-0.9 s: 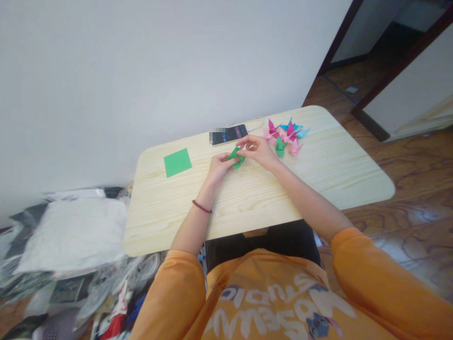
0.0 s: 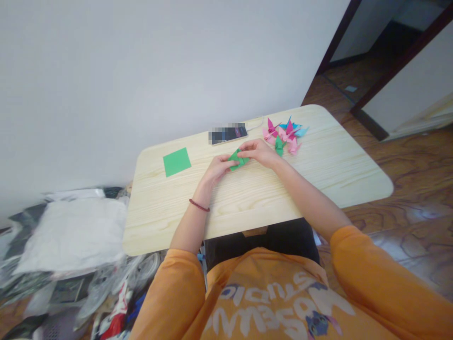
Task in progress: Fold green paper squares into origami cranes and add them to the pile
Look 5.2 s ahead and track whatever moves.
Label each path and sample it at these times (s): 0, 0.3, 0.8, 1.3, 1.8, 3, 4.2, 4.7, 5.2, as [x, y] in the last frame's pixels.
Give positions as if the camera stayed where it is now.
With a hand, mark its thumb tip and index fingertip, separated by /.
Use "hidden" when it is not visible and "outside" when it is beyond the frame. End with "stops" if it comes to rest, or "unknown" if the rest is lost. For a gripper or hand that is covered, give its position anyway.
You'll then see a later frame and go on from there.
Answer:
left hand: [241, 164]/[241, 159] [240, 164]/[241, 159] [241, 167]/[242, 162] [241, 166]/[241, 161] [240, 165]/[241, 159] [240, 164]/[238, 159] [238, 162]/[235, 158] [237, 159]/[232, 157] [236, 158]/[232, 156]

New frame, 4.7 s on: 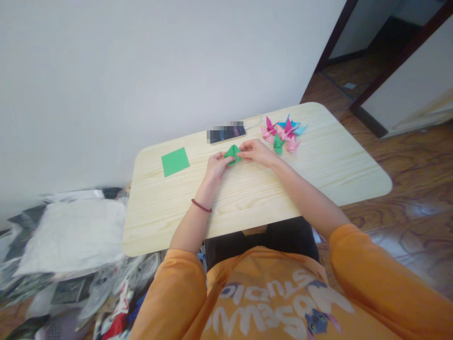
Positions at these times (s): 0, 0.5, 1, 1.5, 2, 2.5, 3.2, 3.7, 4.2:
left hand: [236, 159]/[231, 156] [235, 157]/[230, 155] [235, 157]/[231, 152] [228, 151]/[225, 148] unknown
right hand: [233, 156]/[238, 155] [236, 158]/[240, 159] [237, 157]/[238, 154] [233, 161]/[235, 153] [241, 152]/[234, 151] [240, 147]/[234, 146] [237, 146]/[237, 141] stops

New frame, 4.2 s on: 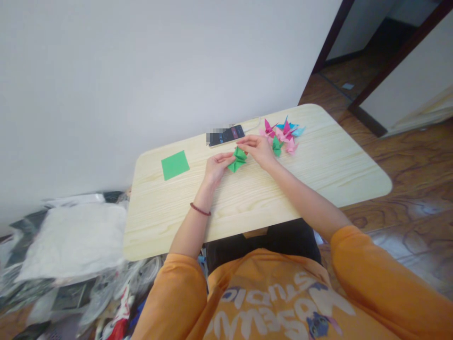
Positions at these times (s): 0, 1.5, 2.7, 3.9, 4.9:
left hand: [238, 157]/[234, 154] [238, 158]/[234, 154] [239, 160]/[234, 155] [239, 160]/[224, 161] [236, 156]/[229, 157]

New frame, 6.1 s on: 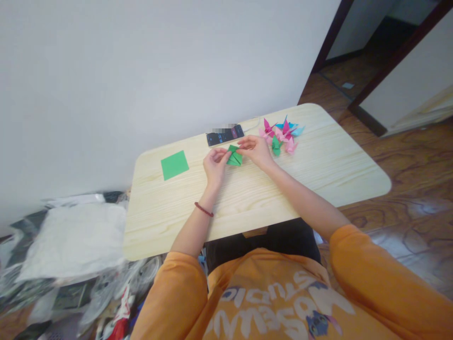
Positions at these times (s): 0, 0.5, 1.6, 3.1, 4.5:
left hand: [231, 152]/[226, 152] [234, 154]/[228, 153] [231, 151]/[225, 145] [231, 151]/[223, 147] [229, 151]/[218, 146]
right hand: [234, 151]/[237, 144] [237, 153]/[237, 148] [232, 150]/[236, 149] [231, 155]/[235, 151] [227, 162]/[231, 157]

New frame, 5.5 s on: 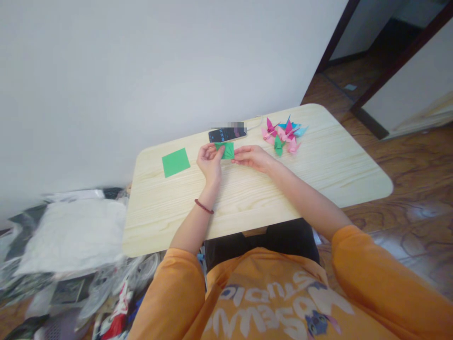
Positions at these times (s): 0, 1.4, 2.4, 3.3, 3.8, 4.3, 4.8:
partly folded green paper crane: [226, 150] [227, 150] [232, 156] [237, 162] stops
left hand: [224, 146]/[213, 145] [224, 146]/[213, 147] [234, 152]/[222, 144] [242, 159]/[230, 152] stops
right hand: [232, 159]/[235, 153] [232, 156]/[237, 155] [234, 153]/[238, 152] [235, 150]/[238, 152] [236, 150]/[237, 150] [234, 147]/[243, 152] [233, 154]/[240, 155]

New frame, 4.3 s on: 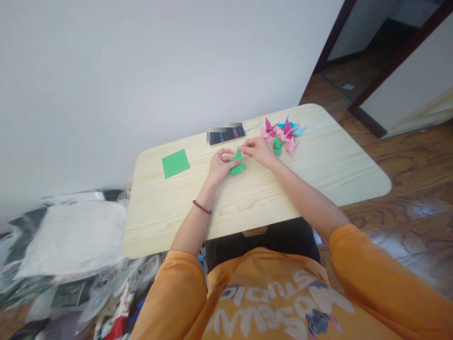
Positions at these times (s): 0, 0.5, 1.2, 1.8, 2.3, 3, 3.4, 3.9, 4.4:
partly folded green paper crane: [238, 163] [236, 162] [234, 160] [234, 160] [236, 165] [232, 158] [232, 156] stops
left hand: [243, 161]/[233, 154] [241, 159]/[230, 154] [237, 156]/[223, 154] [237, 157]/[223, 153] [241, 164]/[228, 157] [235, 154]/[221, 149] [234, 151]/[222, 147] [231, 148]/[220, 146] [229, 150]/[220, 145]
right hand: [233, 148]/[242, 152] [232, 154]/[239, 155] [233, 155]/[238, 156] [236, 160]/[240, 161] [238, 154]/[241, 155] [232, 156]/[237, 157] [234, 153]/[239, 153] stops

